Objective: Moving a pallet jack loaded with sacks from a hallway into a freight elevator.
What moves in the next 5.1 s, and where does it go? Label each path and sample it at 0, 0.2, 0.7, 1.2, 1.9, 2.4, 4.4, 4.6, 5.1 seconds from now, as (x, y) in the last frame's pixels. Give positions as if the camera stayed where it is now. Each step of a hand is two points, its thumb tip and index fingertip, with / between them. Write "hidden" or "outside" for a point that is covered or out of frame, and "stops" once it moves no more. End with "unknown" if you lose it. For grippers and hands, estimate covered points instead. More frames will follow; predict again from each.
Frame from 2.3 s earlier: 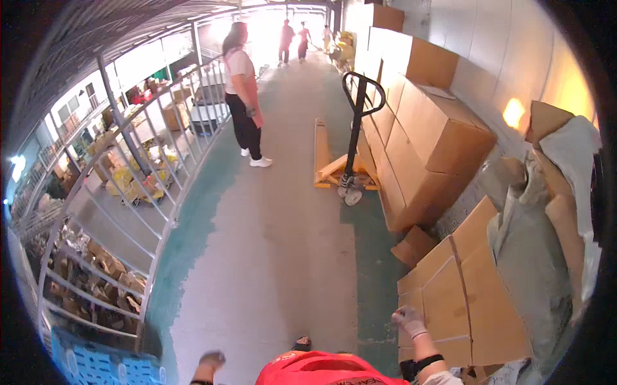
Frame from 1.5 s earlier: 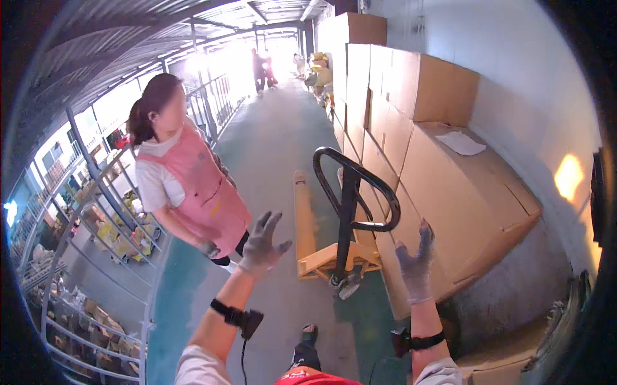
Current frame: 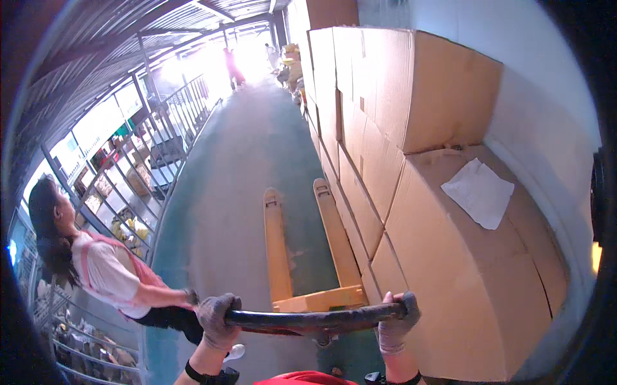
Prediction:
yellow pallet jack with black handle: (320, 301) (318, 292) (317, 288) (311, 292) (297, 315) (261, 349) outside outside outside
left hand: (241, 305)/(235, 302) (232, 284)/(227, 281) (233, 266)/(229, 267) (220, 259)/(220, 252) (157, 382)/(156, 379) (115, 377)/(115, 375) unknown
right hand: (392, 293)/(394, 303) (381, 277)/(385, 289) (372, 281)/(381, 285) (276, 366)/(284, 367) outside outside unknown

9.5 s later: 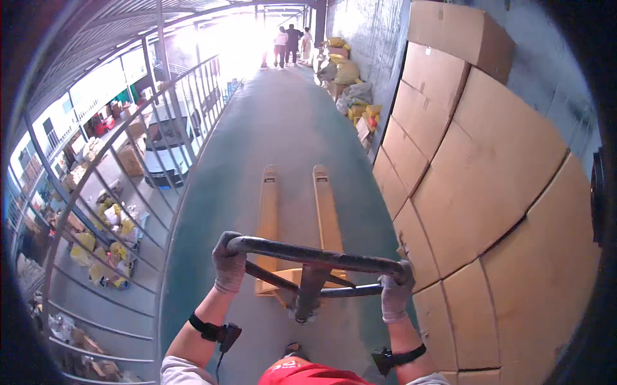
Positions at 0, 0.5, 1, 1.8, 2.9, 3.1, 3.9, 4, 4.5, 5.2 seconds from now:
yellow pallet jack with black handle: (304, 280) (328, 175) (307, 127) (287, 87) (299, 65) (302, 62) (304, 57) (305, 57) (302, 53) (299, 51)
left hand: (243, 245)/(242, 241) (264, 147)/(263, 147) (269, 105)/(267, 106) (265, 73)/(262, 73) (283, 60)/(283, 60) (289, 58)/(288, 58) (290, 52)/(289, 53) (290, 52)/(289, 52) stops
right hand: (386, 270)/(389, 274) (360, 156)/(363, 156) (335, 106)/(337, 107) (309, 72)/(310, 73) (313, 66)/(314, 64) (317, 61)/(318, 61) (314, 54)/(315, 54) (313, 54)/(314, 54) (311, 50)/(312, 50) (308, 48)/(308, 48)

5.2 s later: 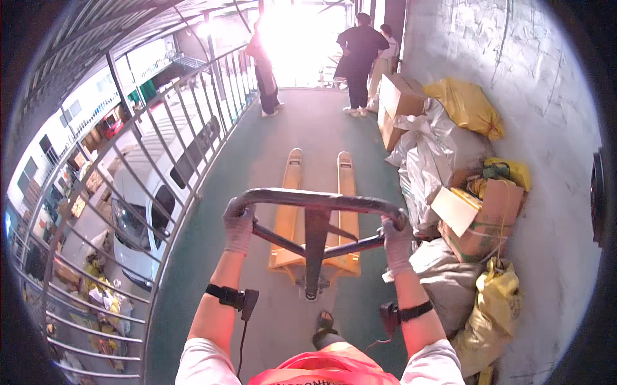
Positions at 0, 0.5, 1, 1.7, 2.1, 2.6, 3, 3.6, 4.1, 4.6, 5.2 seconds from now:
yellow pallet jack with black handle: (314, 260) (325, 149) (324, 107) (331, 80) (325, 72) (318, 67) (320, 62) (314, 55) (303, 52) stops
left hand: (255, 201)/(251, 202) (289, 130)/(286, 131) (304, 100)/(301, 101) (308, 80)/(306, 80) (311, 72)/(309, 73) (310, 69)/(309, 67) (305, 64)/(304, 64) (297, 59)/(295, 59) (292, 56)/(291, 56) stops
right hand: (384, 221)/(387, 220) (382, 149)/(385, 148) (376, 114)/(377, 113) (364, 83)/(365, 83) (359, 75)/(360, 75) (354, 69)/(354, 69) (344, 65)/(345, 64) (331, 57)/(331, 57) (327, 56)/(328, 56) stops

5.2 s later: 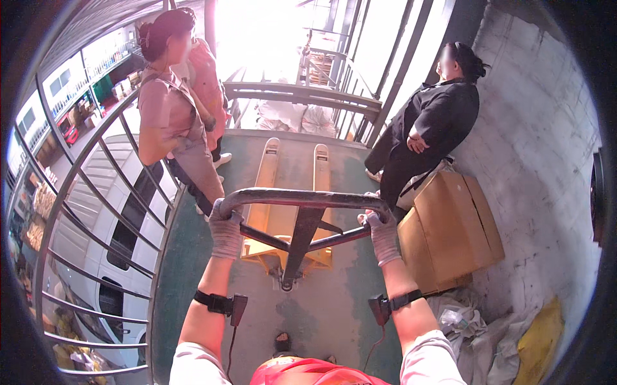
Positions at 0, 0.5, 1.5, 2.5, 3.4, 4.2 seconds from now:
yellow pallet jack with black handle: (287, 250) (289, 252) (319, 227) stops
left hand: (241, 204)/(235, 205) (236, 187)/(231, 186) (218, 225)/(217, 215) (120, 68)/(134, 52) (506, 118)/(460, 68) (533, 90)/(506, 80)
right hand: (369, 213)/(371, 208) (360, 239)/(361, 235) (373, 260)/(378, 248) (388, 314)/(390, 305) (418, 290)/(418, 283) (434, 266)/(432, 261)

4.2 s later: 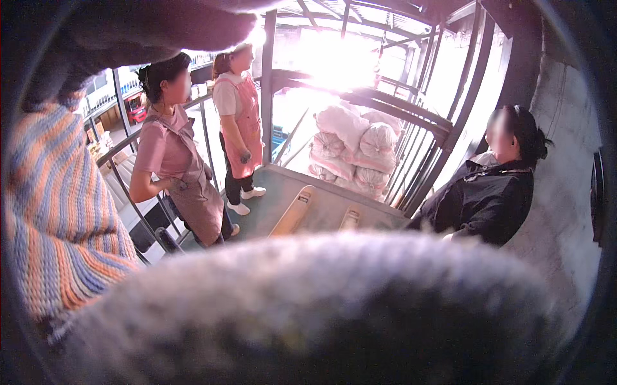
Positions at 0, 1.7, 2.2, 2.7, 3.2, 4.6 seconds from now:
right hand: (382, 377)/(386, 371) outside/(376, 379) outside/(384, 378) (389, 384)/(393, 377) outside/(393, 382) (384, 383)/(386, 378)

